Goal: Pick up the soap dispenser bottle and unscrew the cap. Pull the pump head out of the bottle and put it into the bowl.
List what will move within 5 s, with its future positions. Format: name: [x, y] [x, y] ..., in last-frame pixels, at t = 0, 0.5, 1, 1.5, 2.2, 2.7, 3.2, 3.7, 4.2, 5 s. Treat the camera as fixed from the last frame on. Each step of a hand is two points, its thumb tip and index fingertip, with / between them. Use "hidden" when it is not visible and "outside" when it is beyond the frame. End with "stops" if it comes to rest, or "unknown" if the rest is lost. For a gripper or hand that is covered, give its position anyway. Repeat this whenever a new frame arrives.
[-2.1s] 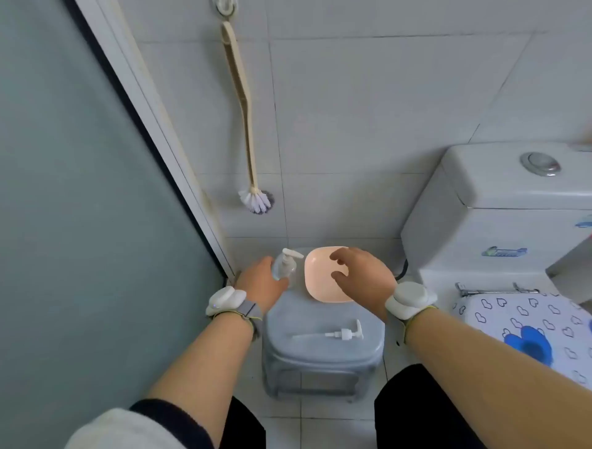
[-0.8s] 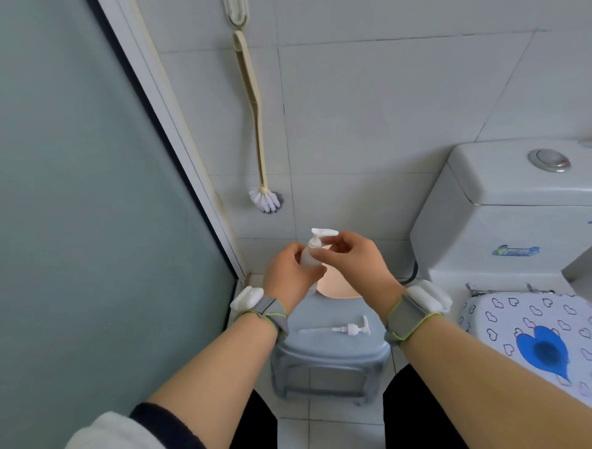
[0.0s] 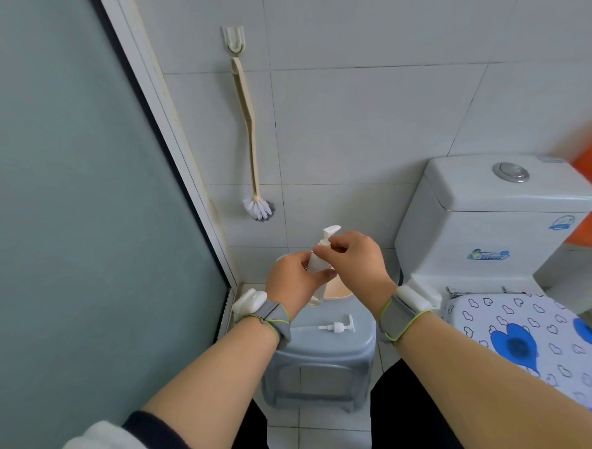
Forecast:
small translucent soap bottle: [319, 273] [311, 272] [312, 275] [314, 276] [310, 276] [311, 274] [298, 271] [287, 272] [287, 282] [285, 284]
white pump head with tube: [326, 241] [329, 253] [328, 263] [332, 265] [330, 261] [329, 258] [338, 235] [352, 230] [329, 266] [319, 275]
left hand: [336, 268]/[325, 268] [330, 277]/[322, 269] [327, 281]/[318, 268] [329, 280]/[319, 268] [323, 277]/[313, 267] [326, 276]/[315, 264] [310, 273]/[301, 266] [300, 278]/[290, 275] [295, 288]/[289, 287] [294, 291]/[285, 281]
right hand: [318, 246]/[327, 261] [325, 261]/[326, 254] [326, 261]/[337, 265] [325, 271]/[326, 258] [307, 258]/[327, 257] [329, 265]/[325, 256] [340, 229]/[341, 230] [360, 232]/[361, 233] [336, 275]/[335, 267] [332, 283]/[326, 275]

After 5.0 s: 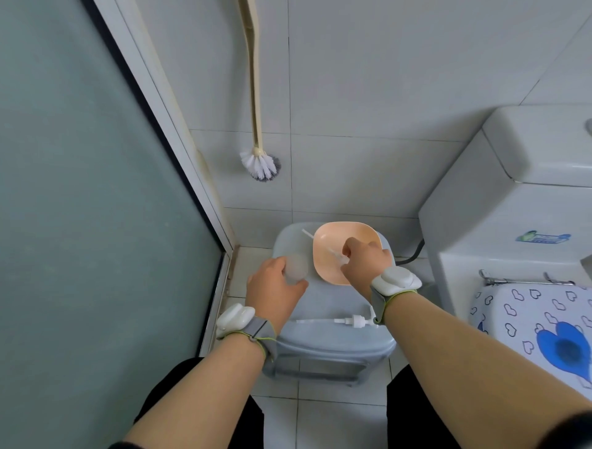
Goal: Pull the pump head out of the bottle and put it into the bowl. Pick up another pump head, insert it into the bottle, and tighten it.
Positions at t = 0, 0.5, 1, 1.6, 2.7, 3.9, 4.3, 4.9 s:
small translucent soap bottle: [294, 268] [296, 267] [298, 273] [299, 280] [309, 275] [338, 268] [341, 265] [344, 264]
white pump head with tube: [336, 255] [338, 256] [348, 268] stops
white pump head with tube: [350, 321] [350, 321] [350, 321] [348, 321] [388, 240] [362, 248] [363, 241] [367, 237]
left hand: [306, 278]/[294, 264] [308, 280]/[296, 268] [313, 282]/[303, 268] [311, 289]/[303, 275] [322, 282]/[316, 268] [361, 276]/[348, 258] [366, 273]/[352, 257] [368, 271]/[355, 254]
right hand: [351, 265]/[343, 254] [354, 260]/[347, 249] [372, 289]/[377, 295] [353, 310]/[361, 326] [393, 212]/[386, 235] [358, 229]/[351, 233] [358, 252]/[350, 243] [358, 252]/[360, 246]

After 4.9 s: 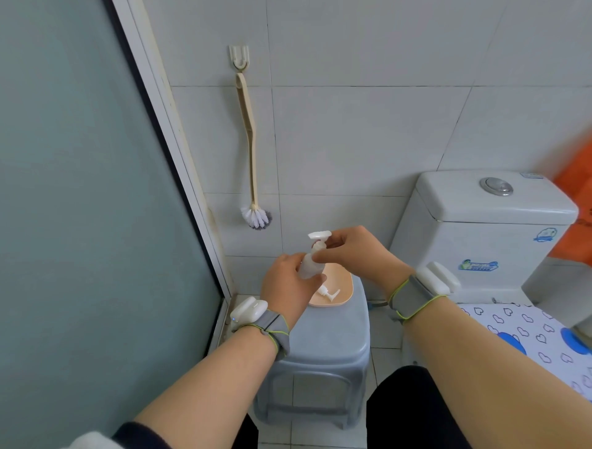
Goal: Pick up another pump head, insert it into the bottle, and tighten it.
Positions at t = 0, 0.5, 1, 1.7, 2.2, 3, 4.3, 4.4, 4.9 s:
left hand: [324, 273]/[317, 263] [326, 273]/[318, 263] [323, 274]/[316, 268] [322, 274]/[316, 267] [329, 275]/[323, 256] [328, 268]/[324, 253] [324, 274]/[320, 263] stops
right hand: [315, 257]/[317, 255] [311, 260]/[311, 246] [305, 259]/[312, 257] [310, 260]/[314, 252] [323, 252]/[313, 241] [310, 250]/[318, 248] [313, 253]/[314, 249] [315, 255]/[312, 252] [313, 257]/[309, 251]

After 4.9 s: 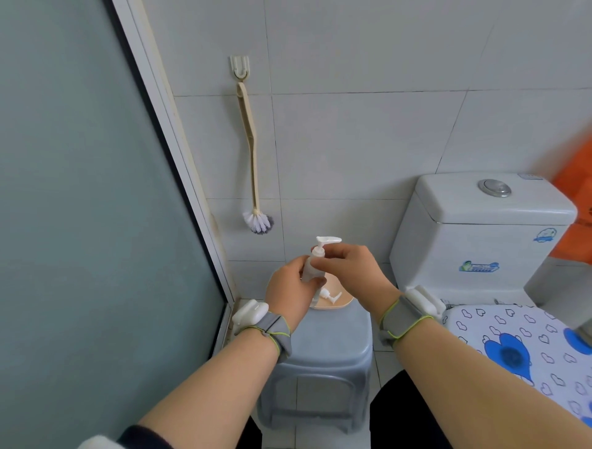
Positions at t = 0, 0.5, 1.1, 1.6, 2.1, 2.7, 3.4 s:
small translucent soap bottle: [313, 275] [318, 281] [317, 273] [317, 278] [310, 279] [308, 295] [309, 310]
white pump head with tube: [319, 249] [319, 248] [323, 245] [321, 245] [312, 246] [312, 271] [312, 295]
left hand: [323, 276]/[321, 265] [324, 280]/[323, 265] [329, 271]/[324, 270] [335, 272]/[318, 263] [326, 269]/[311, 263] [311, 297]/[311, 285] [312, 315]/[312, 301]
right hand: [313, 260]/[309, 254] [313, 257]/[310, 253] [314, 252]/[319, 269] [330, 230]/[319, 235] [318, 258]/[311, 261] [318, 283]/[310, 282] [318, 299]/[313, 297]

